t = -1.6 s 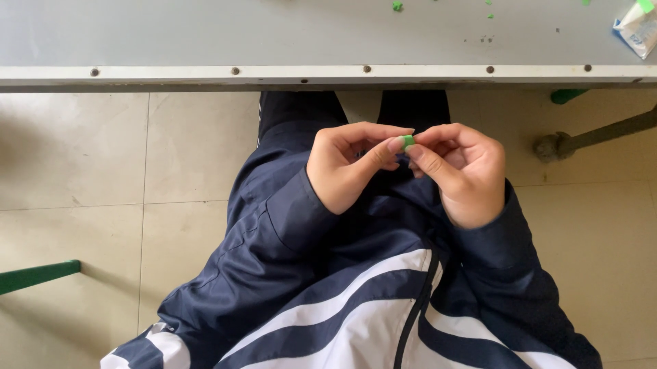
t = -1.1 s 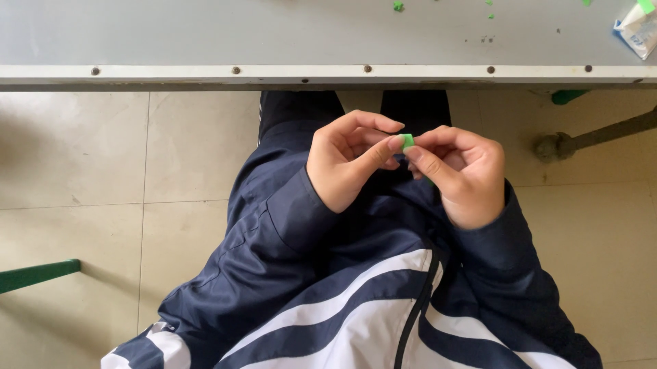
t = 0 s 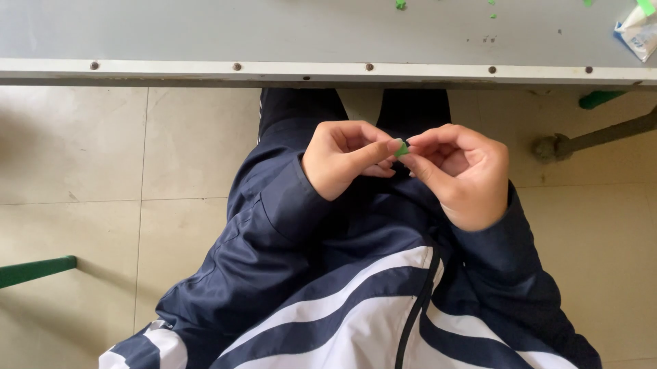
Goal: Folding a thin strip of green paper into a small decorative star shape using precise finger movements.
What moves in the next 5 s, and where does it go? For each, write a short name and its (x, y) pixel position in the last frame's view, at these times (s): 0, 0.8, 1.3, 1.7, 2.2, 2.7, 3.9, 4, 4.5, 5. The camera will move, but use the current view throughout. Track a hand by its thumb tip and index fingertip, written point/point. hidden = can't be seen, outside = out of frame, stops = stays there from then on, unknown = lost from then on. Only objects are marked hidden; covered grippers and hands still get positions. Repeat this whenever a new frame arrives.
left hand: (398, 144)/(397, 145) (405, 150)/(413, 148) (400, 142)/(401, 141) (401, 146)/(401, 146) (407, 148)/(410, 149) (396, 140)/(400, 144) (410, 144)/(410, 124) (408, 142)/(408, 121) (406, 144)/(403, 127) (403, 150)/(410, 130)
right hand: (400, 157)/(410, 142) (407, 151)/(420, 149) (415, 150)/(421, 146) (413, 152)/(416, 145) (406, 152)/(421, 146) (410, 152)/(415, 147) (417, 143)/(424, 140) (414, 145)/(422, 141) stops

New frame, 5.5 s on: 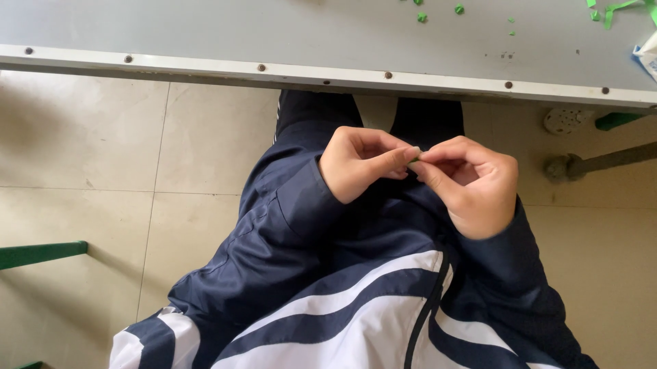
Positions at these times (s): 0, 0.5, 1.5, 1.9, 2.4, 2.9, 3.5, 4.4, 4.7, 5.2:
folded green paper strip: (416, 160) (416, 157) (438, 182) (442, 189) (437, 197) (419, 176) (419, 174) (422, 201) (418, 202) (414, 204)
left hand: (417, 152)/(417, 150) (418, 148)/(416, 146) (431, 179)/(434, 173) (439, 190)/(437, 173) (427, 201)/(441, 189) (409, 181)/(425, 181) (412, 182)/(417, 182) (413, 203)/(419, 201) (413, 206)/(417, 204) (405, 205)/(409, 209)
right hand: (412, 163)/(424, 159) (423, 156)/(429, 146) (442, 180)/(454, 177) (446, 191)/(452, 195) (445, 199)/(447, 199) (417, 185)/(429, 182) (421, 174)/(430, 169) (418, 192)/(428, 190) (419, 193)/(424, 189) (412, 199)/(421, 197)

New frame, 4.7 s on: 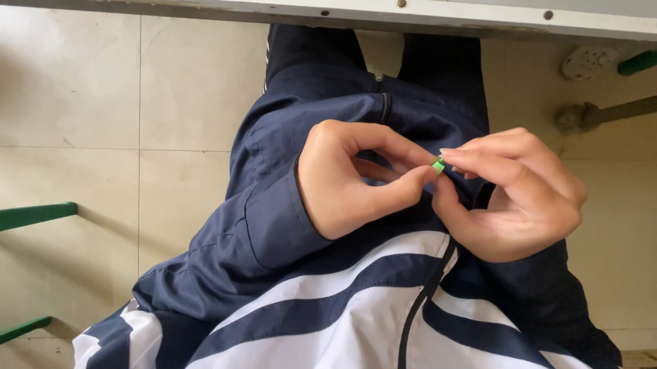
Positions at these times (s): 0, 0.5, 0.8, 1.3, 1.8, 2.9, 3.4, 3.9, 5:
left hand: (434, 172)/(438, 168) (424, 170)/(426, 175) (426, 174)/(430, 176) (423, 174)/(431, 175) (422, 174)/(429, 174) (421, 172)/(428, 172) (414, 169)/(426, 173) (415, 169)/(425, 168) (419, 164)/(428, 160)
right hand: (439, 154)/(447, 150) (429, 161)/(442, 159) (428, 168)/(444, 161) (433, 164)/(445, 159) (432, 166)/(445, 160) (426, 167)/(442, 161) (425, 167)/(441, 161) (424, 169)/(439, 162) (426, 159)/(439, 151)

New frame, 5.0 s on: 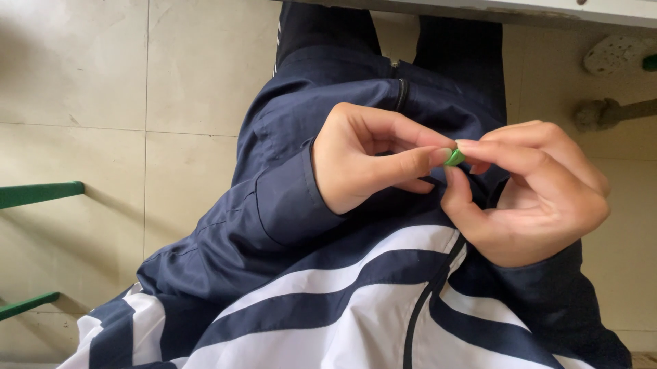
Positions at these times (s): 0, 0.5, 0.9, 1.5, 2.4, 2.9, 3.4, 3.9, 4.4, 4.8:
folded green paper strip: (455, 158) (453, 154) (453, 153) (454, 155) (452, 192) (454, 186) (455, 180) (455, 171) stops
left hand: (443, 155)/(451, 151) (441, 150)/(454, 144) (445, 148)/(442, 126) (439, 156)/(443, 125) (443, 194)/(455, 162) (444, 189)/(455, 146) (438, 185)/(455, 142) (435, 182)/(454, 141) (428, 184)/(456, 141) (427, 179)/(455, 138)
right hand: (448, 150)/(463, 142) (448, 151)/(465, 137) (447, 147)/(461, 138) (447, 149)/(462, 143) (463, 183)/(465, 181) (464, 181)/(466, 179) (467, 178)/(470, 173) (464, 164)/(470, 165) stops

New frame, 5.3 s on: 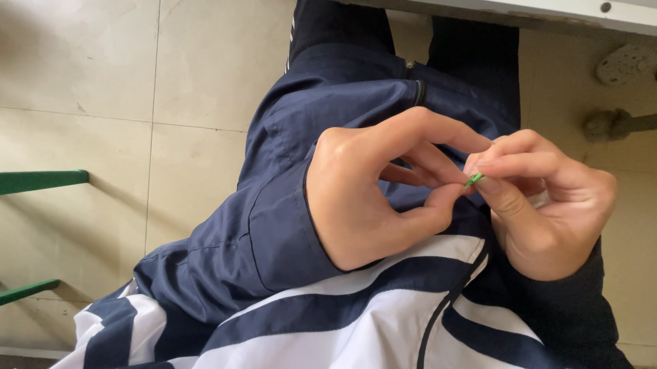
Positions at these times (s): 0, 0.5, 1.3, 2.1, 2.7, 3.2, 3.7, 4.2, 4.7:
folded green paper strip: (474, 179) (487, 194) (487, 196) (481, 188) (495, 198) (486, 218) (474, 226) (478, 224) (481, 211)
left hand: (448, 192)/(479, 152) (464, 197)/(477, 183) (472, 204)/(469, 206) (459, 199)/(462, 200) (469, 188)/(472, 204) (469, 219)/(479, 214) (462, 230)/(460, 225) (467, 225)/(466, 225) (458, 209)/(464, 212)
right hand: (477, 180)/(487, 175) (496, 195)/(500, 184) (497, 195)/(500, 187) (491, 186)/(495, 184) (495, 189)/(511, 192) (496, 205)/(501, 212) (478, 212)/(482, 219) (481, 213)/(485, 217) (480, 207)/(491, 209)

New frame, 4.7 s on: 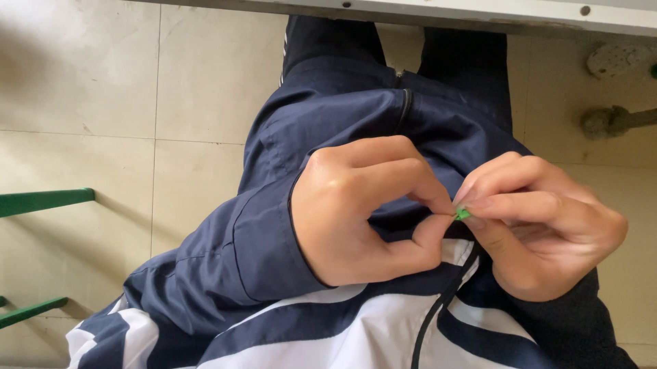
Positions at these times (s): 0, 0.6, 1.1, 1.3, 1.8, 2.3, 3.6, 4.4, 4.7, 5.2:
folded green paper strip: (462, 213) (475, 203) (455, 179) (464, 177) (450, 171) (468, 179) (461, 188) (468, 193) stops
left hand: (438, 213)/(442, 214) (456, 213)/(467, 202) (452, 176)/(444, 182) (447, 171)/(451, 174) (445, 175)/(426, 162) (451, 190)/(452, 177) (444, 186)/(450, 183) (449, 191)/(460, 192) (446, 192)/(457, 193) (454, 193)/(455, 196)
right hand: (464, 209)/(474, 211) (474, 198)/(485, 200) (442, 181)/(464, 170) (453, 182)/(468, 168) (446, 173)/(461, 163) (466, 188)/(472, 176) (459, 192)/(462, 182) (466, 199)/(470, 186) stops

